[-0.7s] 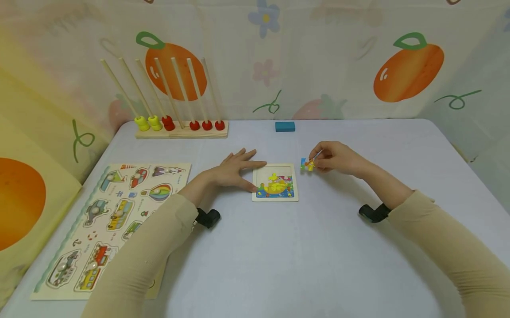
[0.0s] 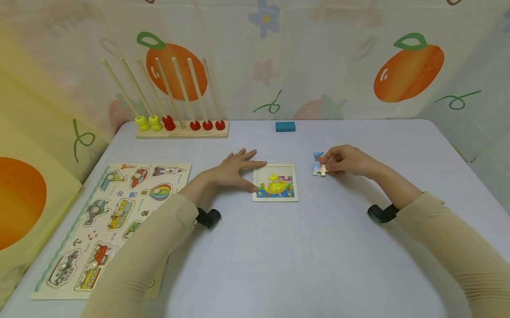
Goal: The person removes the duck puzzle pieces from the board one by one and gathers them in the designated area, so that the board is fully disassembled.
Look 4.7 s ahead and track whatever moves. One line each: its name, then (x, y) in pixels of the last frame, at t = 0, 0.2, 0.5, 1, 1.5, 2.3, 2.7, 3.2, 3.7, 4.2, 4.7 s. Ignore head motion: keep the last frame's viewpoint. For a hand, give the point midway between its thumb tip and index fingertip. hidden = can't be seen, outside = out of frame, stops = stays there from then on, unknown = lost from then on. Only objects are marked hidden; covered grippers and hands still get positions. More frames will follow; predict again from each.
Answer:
wooden toothpick: (329, 162) (331, 161) (333, 161) (332, 162) (326, 158) (292, 167) (286, 172) (284, 174) (284, 175) (283, 173) (281, 172)
right hand: (318, 167) (320, 167) (321, 167) (322, 167) (317, 161) (282, 170) (273, 177) (272, 181) (272, 181) (272, 179) (271, 175)

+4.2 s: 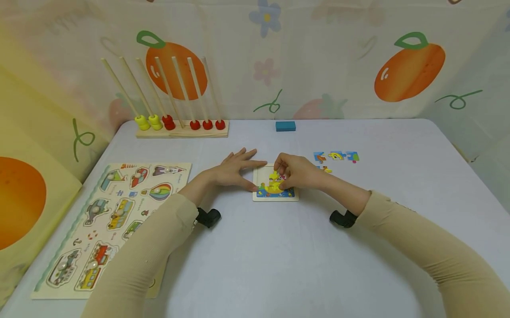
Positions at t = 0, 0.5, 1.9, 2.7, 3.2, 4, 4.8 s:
wooden toothpick: (283, 173) (281, 171) (298, 160) (327, 156) (342, 158) (345, 161) (346, 160)
yellow duck body puzzle piece: (275, 180) (276, 178) (292, 168) (321, 165) (337, 169) (342, 171) (342, 172)
right hand: (272, 179) (272, 174) (289, 162) (317, 158) (332, 162) stops

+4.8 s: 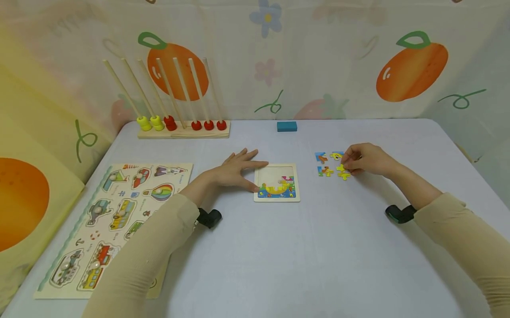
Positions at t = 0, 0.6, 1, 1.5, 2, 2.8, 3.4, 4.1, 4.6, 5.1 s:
wooden toothpick: (347, 161) (344, 157) (338, 158) (316, 161) (300, 169) (292, 178) (292, 177) (289, 169) stops
right hand: (337, 165) (332, 162) (320, 163) (301, 167) (286, 174) (282, 184) (282, 184) (282, 183) (281, 181) (281, 177)

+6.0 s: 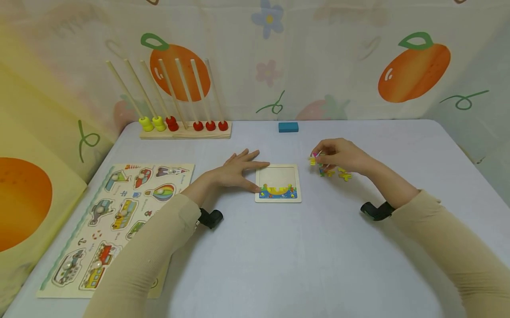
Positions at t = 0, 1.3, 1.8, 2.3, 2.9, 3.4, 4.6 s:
wooden toothpick: (318, 155) (364, 162) (368, 163) (370, 163) (371, 162) (368, 160) (303, 171)
pink and yellow duck tail puzzle piece: (315, 160) (360, 168) (363, 171) stops
right hand: (309, 159) (353, 165) (356, 169) (356, 169) (357, 169) (355, 164) (298, 174)

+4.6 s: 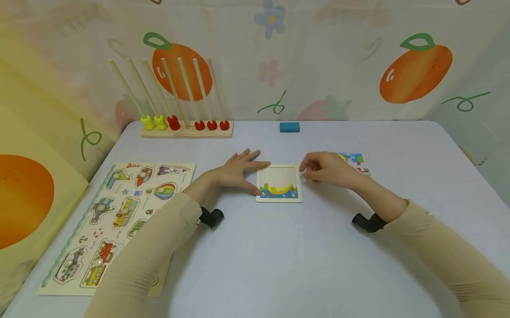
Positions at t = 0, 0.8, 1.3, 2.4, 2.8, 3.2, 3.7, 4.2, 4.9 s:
wooden toothpick: (304, 170) (274, 181) (272, 181) (272, 182) (271, 181) (271, 180) (271, 179) (271, 178) (276, 173)
right hand: (299, 174) (268, 186) (264, 190) (264, 190) (264, 190) (263, 189) (263, 189) (263, 182) (268, 177)

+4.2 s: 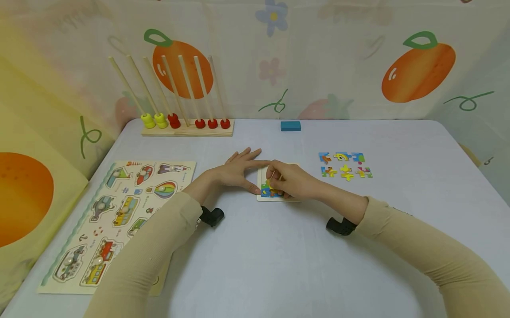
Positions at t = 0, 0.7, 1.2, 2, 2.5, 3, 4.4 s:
wooden toothpick: (272, 178) (277, 172) (291, 171) (322, 170) (334, 172) stops
blue and green corner puzzle piece: (267, 189) (272, 185) (286, 183) (316, 182) (327, 186) stops
right hand: (264, 181) (269, 177) (283, 175) (313, 175) (324, 179) (325, 181) (325, 175)

